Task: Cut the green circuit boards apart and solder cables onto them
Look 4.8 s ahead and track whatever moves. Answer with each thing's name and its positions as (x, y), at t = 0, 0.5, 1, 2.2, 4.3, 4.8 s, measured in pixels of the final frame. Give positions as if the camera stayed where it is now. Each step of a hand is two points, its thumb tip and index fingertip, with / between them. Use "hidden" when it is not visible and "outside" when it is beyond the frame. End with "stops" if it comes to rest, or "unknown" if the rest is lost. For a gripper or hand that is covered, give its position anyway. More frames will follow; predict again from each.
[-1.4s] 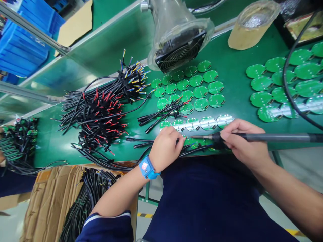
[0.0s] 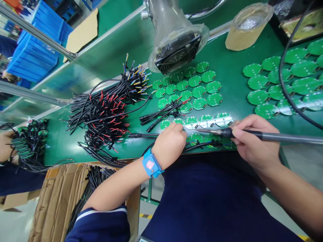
grey soldering iron: (260, 136) (265, 136) (269, 133) (275, 134) (288, 141) (304, 147)
black cable with red lead: hidden (165, 113) (162, 134) (167, 134) hidden hidden
black cable with red lead: hidden hidden hidden hidden (172, 109) (174, 131)
left hand: (185, 138)/(180, 142) (186, 119)/(184, 117) (196, 130)/(197, 130) (198, 137)/(197, 140) (183, 118)/(182, 114) (211, 130)/(213, 129)
right hand: (232, 129)/(236, 133) (237, 129)/(244, 128) (238, 128)/(244, 132) (239, 131)/(246, 134) (252, 138)/(262, 135) (262, 139)/(271, 139)

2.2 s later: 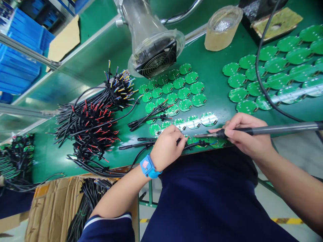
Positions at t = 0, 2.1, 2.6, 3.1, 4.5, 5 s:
grey soldering iron: (254, 131) (265, 137) (280, 141) (284, 139) hidden (280, 144)
black cable with red lead: hidden (158, 113) (160, 136) (163, 137) (166, 139) (166, 138)
left hand: (186, 139)/(186, 142) (169, 121)/(169, 118) (196, 132)/(197, 131) (201, 137)/(201, 141) stops
right hand: (223, 130)/(229, 133) (234, 137)/(243, 132) (244, 136)/(252, 136) (242, 135)/(249, 137) unknown

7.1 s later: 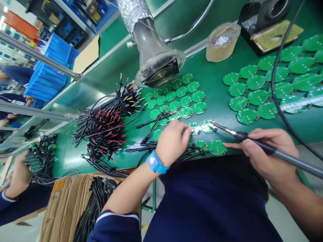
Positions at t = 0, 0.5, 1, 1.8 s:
grey soldering iron: (270, 149) (300, 156) outside (316, 160)
black cable with red lead: (154, 126) (160, 111) (184, 137) hidden
left hand: (190, 128)/(188, 130) (169, 106)/(169, 106) (221, 144)/(220, 147) unknown
right hand: (242, 144)/(252, 139) (258, 144)/(267, 142) (271, 151)/(282, 153) (265, 150)/(274, 151)

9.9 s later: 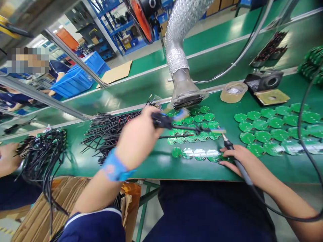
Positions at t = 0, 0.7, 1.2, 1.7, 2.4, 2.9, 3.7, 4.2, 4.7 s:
grey soldering iron: (240, 167) (252, 172) (254, 177) (239, 203) (227, 205) (224, 215) (215, 216) (228, 208) (227, 181)
bunch of black cables: (169, 125) (173, 136) (170, 138) stops
strip of round green circuit boards: (200, 155) (200, 155) (211, 162) stops
left hand: (161, 126)/(159, 114) (187, 127)/(186, 127) (185, 123)/(181, 126) (182, 169)/(183, 170) (183, 172)/(183, 173) (184, 172)/(182, 173) (184, 171)/(182, 173) (184, 170)/(183, 171) (185, 170)/(185, 170)
right hand: (222, 161)/(223, 156) (232, 163)/(229, 155) (238, 164)/(229, 159) (220, 192)/(220, 186) (207, 191)/(206, 187) (205, 199)/(205, 197) (200, 198)/(199, 194) (208, 191)/(209, 188) (207, 175)/(209, 172)

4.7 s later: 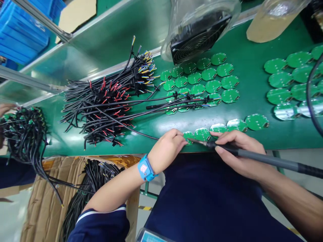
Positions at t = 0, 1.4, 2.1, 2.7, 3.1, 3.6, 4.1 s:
grey soldering iron: (245, 154) (316, 158) (272, 178) (264, 181) (256, 184) (275, 186) (267, 173)
black cable with blue and yellow leads: (136, 132) (146, 135) stops
black cable with blue and yellow leads: hidden (170, 100) (156, 132) stops
left hand: (187, 143)/(186, 143) (219, 98)/(214, 100) (203, 141)/(201, 145) (202, 142)/(200, 144) (202, 140)/(199, 144) (201, 140)/(199, 145) (201, 138)/(201, 140)
right hand: (215, 148)/(218, 145) (275, 141)/(292, 140) (238, 163)/(246, 161) (234, 165)/(241, 162) (225, 164)/(232, 162) (239, 165)/(245, 159) (231, 156)/(237, 152)

